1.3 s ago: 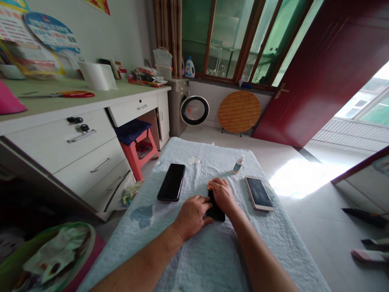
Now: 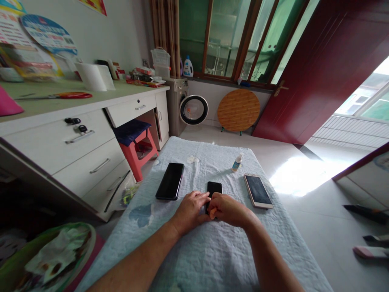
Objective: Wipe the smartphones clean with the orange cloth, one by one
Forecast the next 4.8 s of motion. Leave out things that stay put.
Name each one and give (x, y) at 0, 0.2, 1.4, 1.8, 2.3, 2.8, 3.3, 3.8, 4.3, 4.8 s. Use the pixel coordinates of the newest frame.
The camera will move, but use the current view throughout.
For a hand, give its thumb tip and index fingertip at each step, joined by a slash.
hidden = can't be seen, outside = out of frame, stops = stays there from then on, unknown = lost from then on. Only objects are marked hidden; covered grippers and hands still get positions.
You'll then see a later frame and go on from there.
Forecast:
orange cloth: (213, 213) (212, 213) (211, 190) (220, 184) (209, 184) (221, 183) (224, 192) (224, 209) (218, 213) (209, 211)
right hand: (215, 214)/(212, 220) (213, 215)/(209, 220) (213, 190)/(207, 193) (222, 185)/(216, 184) (211, 183)/(205, 183) (221, 183)/(217, 184) (224, 193)/(221, 194) (227, 210)/(223, 213) (220, 212)/(217, 217) (211, 212)/(209, 218)

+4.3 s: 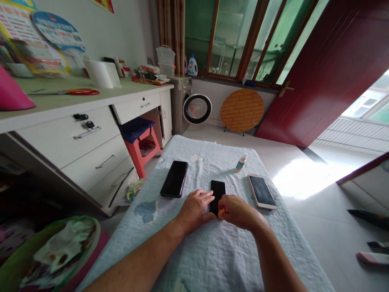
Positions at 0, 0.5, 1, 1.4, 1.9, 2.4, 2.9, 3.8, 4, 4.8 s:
orange cloth: (222, 213) (213, 210) (221, 200) (218, 189) (212, 193) (212, 211) (213, 186) (209, 190) (208, 184) (222, 181)
left hand: (215, 218)/(216, 198) (214, 219)/(217, 196) (215, 219)/(217, 199) (217, 217)/(217, 195) (214, 217)/(211, 182) (214, 215)/(209, 181) (218, 217)/(214, 201) (217, 217)/(217, 206) stops
right hand: (224, 212)/(220, 216) (215, 211)/(213, 217) (222, 200)/(220, 205) (221, 190)/(215, 191) (215, 193)/(209, 197) (214, 209)/(209, 215) (215, 186)/(208, 186) (212, 190)/(208, 194) (211, 184)/(208, 188) (225, 180)/(220, 181)

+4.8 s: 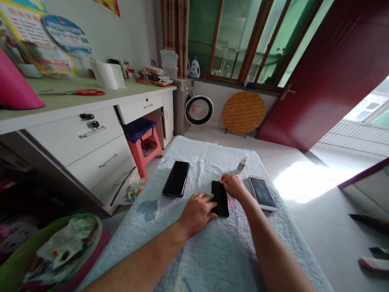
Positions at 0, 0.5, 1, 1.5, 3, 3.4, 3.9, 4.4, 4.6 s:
orange cloth: (223, 182) (227, 192) (231, 205) (231, 210) (214, 212) (216, 212) (224, 214) (218, 212) (225, 214)
left hand: (219, 218)/(218, 206) (219, 217)/(218, 205) (218, 217)/(218, 204) (217, 215)/(217, 203) (211, 204)/(218, 200) stops
right hand: (226, 181)/(221, 182) (228, 193)/(224, 193) (231, 207)/(227, 209) (233, 214)/(226, 213) (214, 215)/(212, 214) (218, 211)/(214, 208) (227, 214)/(223, 213) (222, 215)/(219, 215) (230, 215)/(226, 214)

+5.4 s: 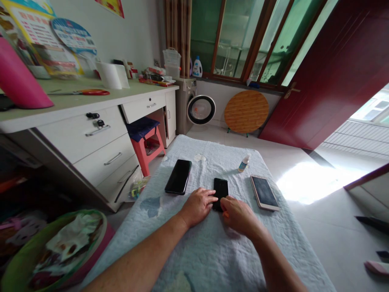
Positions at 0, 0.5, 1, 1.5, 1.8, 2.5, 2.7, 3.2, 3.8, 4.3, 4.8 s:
orange cloth: (226, 213) (219, 206) (222, 190) (223, 197) (225, 197) (220, 198) (220, 206) (225, 188) (218, 206) (230, 210) (223, 193)
left hand: (212, 205)/(220, 200) (217, 209)/(219, 199) (216, 210)/(218, 199) (216, 210)/(219, 199) (215, 211)/(218, 200) (219, 212)/(219, 199) (221, 210)/(218, 200) (217, 211)/(217, 199) (219, 212)/(219, 198) (215, 212)/(218, 197) (218, 213)/(219, 215)
right hand: (228, 213)/(224, 212) (220, 207)/(219, 205) (222, 189)/(221, 190) (221, 197)/(219, 194) (227, 190)/(224, 186) (225, 202)/(216, 203) (225, 210)/(216, 212) (229, 192)/(223, 186) (223, 209)/(215, 211) (235, 209)/(227, 213) (227, 194)/(220, 193)

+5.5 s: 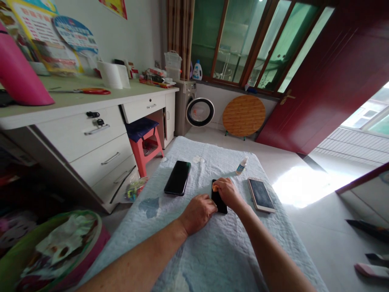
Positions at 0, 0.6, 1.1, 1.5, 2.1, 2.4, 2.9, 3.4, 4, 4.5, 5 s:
orange cloth: (216, 187) (218, 180) (225, 186) (225, 202) (221, 194) (221, 183) (212, 184) (212, 197) (212, 182) (217, 177) (227, 181)
left hand: (218, 211)/(218, 216) (216, 212)/(220, 208) stops
right hand: (218, 186)/(214, 192) (221, 180)/(215, 182) (227, 187)/(222, 187) (227, 204)/(222, 207) (223, 194)/(219, 197) (223, 182)/(219, 184) (215, 184)/(211, 187) (213, 197)/(210, 201) (215, 182)/(210, 185) (218, 178)/(214, 179) (227, 181)/(225, 184)

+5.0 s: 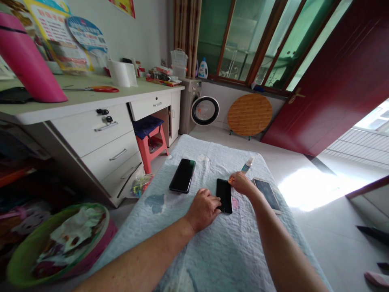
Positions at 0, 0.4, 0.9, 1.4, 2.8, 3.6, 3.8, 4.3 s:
orange cloth: (232, 181) (234, 191) (236, 210) (233, 217) (232, 213) (223, 196) (229, 195) (235, 199)
left hand: (222, 211)/(223, 207) (221, 211)/(223, 208) (217, 205)/(223, 207) (214, 201)/(223, 201) (211, 203)/(222, 195) (221, 212)/(221, 194) stops
right hand: (231, 181)/(230, 183) (235, 191)/(233, 196) (236, 210)/(235, 217) (236, 219)/(231, 220) (233, 213)/(233, 217) (227, 197)/(221, 198) (233, 197)/(228, 197) (235, 198)/(232, 200)

